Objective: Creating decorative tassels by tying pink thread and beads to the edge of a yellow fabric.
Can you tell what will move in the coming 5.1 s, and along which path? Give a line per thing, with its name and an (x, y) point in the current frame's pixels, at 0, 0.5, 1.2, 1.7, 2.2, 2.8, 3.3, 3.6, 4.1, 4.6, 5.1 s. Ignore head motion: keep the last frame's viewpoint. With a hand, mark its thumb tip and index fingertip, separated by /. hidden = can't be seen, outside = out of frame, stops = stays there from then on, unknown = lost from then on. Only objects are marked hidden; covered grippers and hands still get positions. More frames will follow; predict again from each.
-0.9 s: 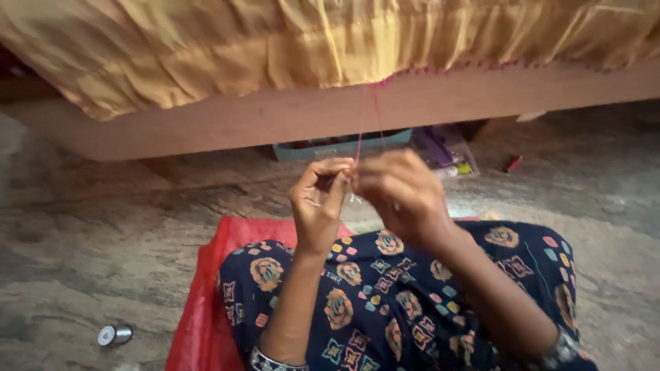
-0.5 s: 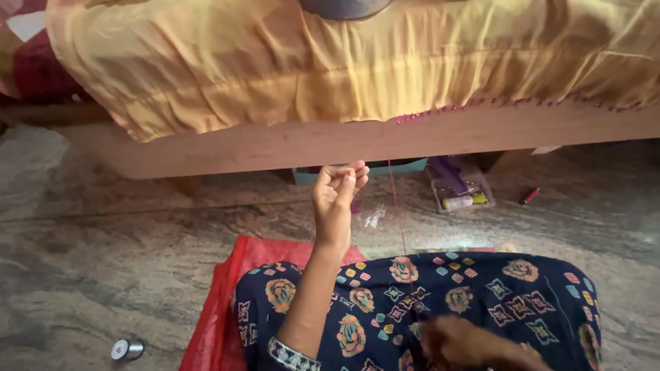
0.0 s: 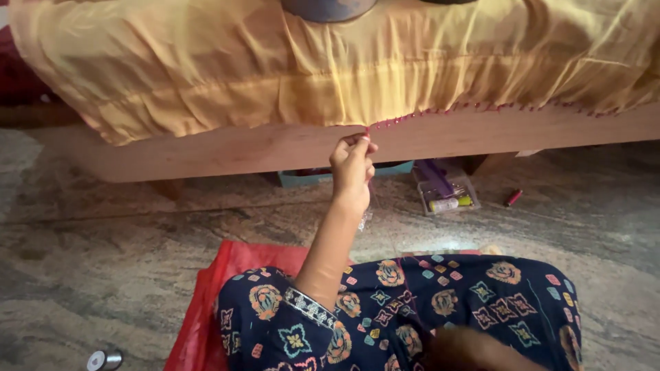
pink thread: (369, 180) (371, 140) (376, 128) (382, 119) (381, 120) (387, 121) (377, 133) (369, 138) (373, 129) (368, 130) (368, 127)
left hand: (366, 137)/(366, 138) (364, 141)/(365, 145) (369, 123)/(370, 129) (378, 109)/(376, 117) (376, 114)/(375, 120) (380, 119)/(383, 119) (369, 132)/(365, 126) (361, 139)/(358, 142) (358, 138)/(357, 145) (356, 139)/(354, 145) (359, 111)/(368, 134)
right hand: (444, 354)/(447, 351) (378, 141)/(372, 135) (388, 130)/(387, 125) (391, 138)/(380, 125) (389, 125)/(388, 122) (394, 115)/(400, 103) (390, 133)/(387, 129) (392, 133)/(387, 135) (389, 132)/(390, 127) (388, 140)/(379, 135) (380, 146)/(374, 133)

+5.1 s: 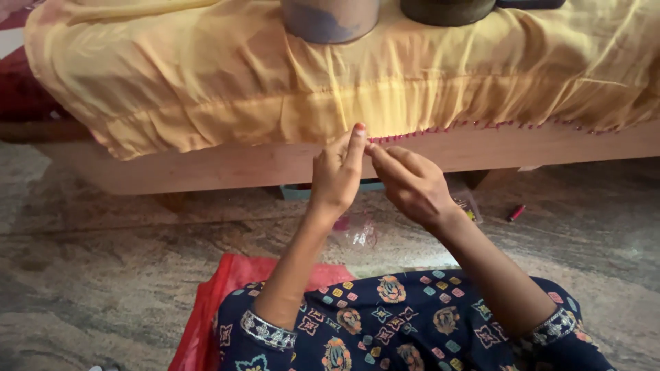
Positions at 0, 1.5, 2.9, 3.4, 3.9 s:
pink thread: (368, 143) (379, 144) (378, 145) (381, 169) (368, 164)
left hand: (360, 128)/(369, 150) (374, 143)/(371, 142) (373, 148)/(379, 148) (375, 146)/(378, 146) (359, 149)/(361, 149)
right hand: (380, 163)/(374, 150) (384, 149)/(386, 148) (381, 147)/(380, 151) outside/(449, 366) outside

